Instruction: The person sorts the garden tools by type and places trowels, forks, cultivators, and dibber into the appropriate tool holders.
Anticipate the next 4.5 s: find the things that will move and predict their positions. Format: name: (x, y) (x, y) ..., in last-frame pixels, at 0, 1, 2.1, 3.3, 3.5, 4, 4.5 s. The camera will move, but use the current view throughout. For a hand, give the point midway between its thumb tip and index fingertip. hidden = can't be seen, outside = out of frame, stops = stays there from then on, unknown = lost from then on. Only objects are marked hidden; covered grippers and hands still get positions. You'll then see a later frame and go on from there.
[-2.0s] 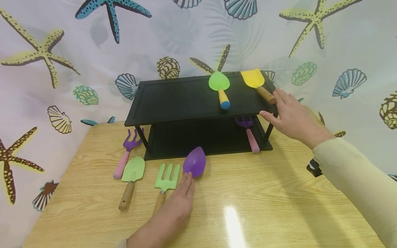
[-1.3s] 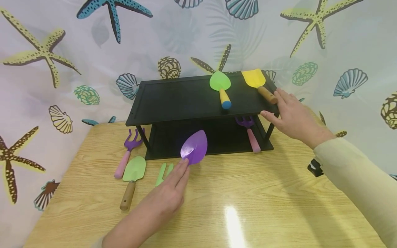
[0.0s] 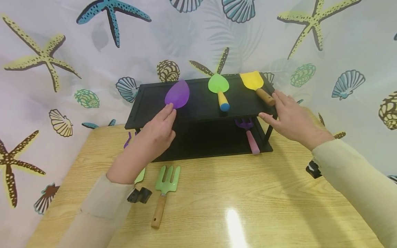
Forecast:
purple trowel with pink handle: (173, 104) (173, 94) (172, 97) stops
left hand: (176, 120) (180, 109) (182, 96) (164, 136) (163, 142) (167, 166) (173, 190)

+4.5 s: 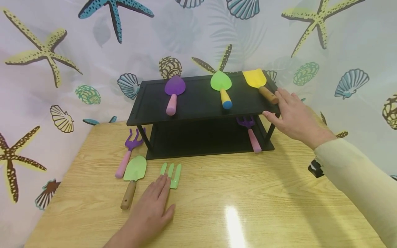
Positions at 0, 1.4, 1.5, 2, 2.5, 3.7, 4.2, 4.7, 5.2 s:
green garden fork with wooden handle: (168, 188) (167, 187) (168, 186) (173, 175) (185, 162) (210, 135) (211, 134) stops
left hand: (174, 187) (168, 192) (168, 191) (172, 180) (184, 167) (211, 138) (214, 137) (218, 136) (220, 136)

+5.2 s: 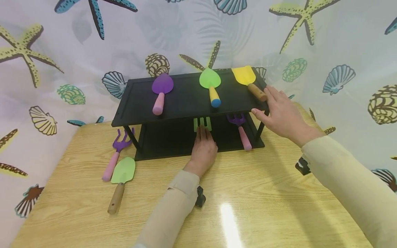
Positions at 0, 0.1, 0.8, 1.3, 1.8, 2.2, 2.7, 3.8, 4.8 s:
pale green trowel with wooden handle: (121, 183) (121, 183) (121, 183) (121, 183) (121, 183) (121, 183) (121, 183) (118, 182) (112, 178)
left hand: (211, 135) (211, 135) (200, 137) (190, 150) (174, 159) (153, 169) (136, 180) (129, 186) (121, 183)

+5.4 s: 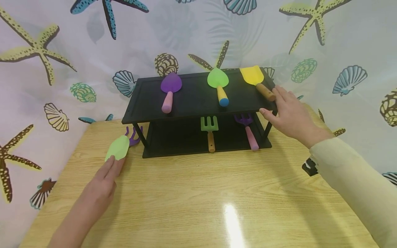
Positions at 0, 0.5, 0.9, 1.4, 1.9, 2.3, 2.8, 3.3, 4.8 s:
pale green trowel with wooden handle: (111, 160) (106, 143) (99, 124) (115, 105) (131, 100) (141, 97) stops
left hand: (122, 168) (115, 152) (110, 134) (124, 116) unknown

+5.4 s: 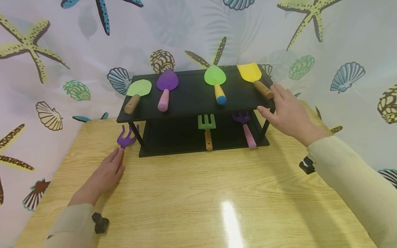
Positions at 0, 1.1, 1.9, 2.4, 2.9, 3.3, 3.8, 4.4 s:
purple cultivator with pink handle: (122, 149) (119, 149) (110, 156) (107, 168) (120, 174) (141, 163) (158, 144) (161, 132)
left hand: (129, 155) (126, 153) (116, 162) (112, 175) (123, 181) (143, 171) (160, 152) (165, 140)

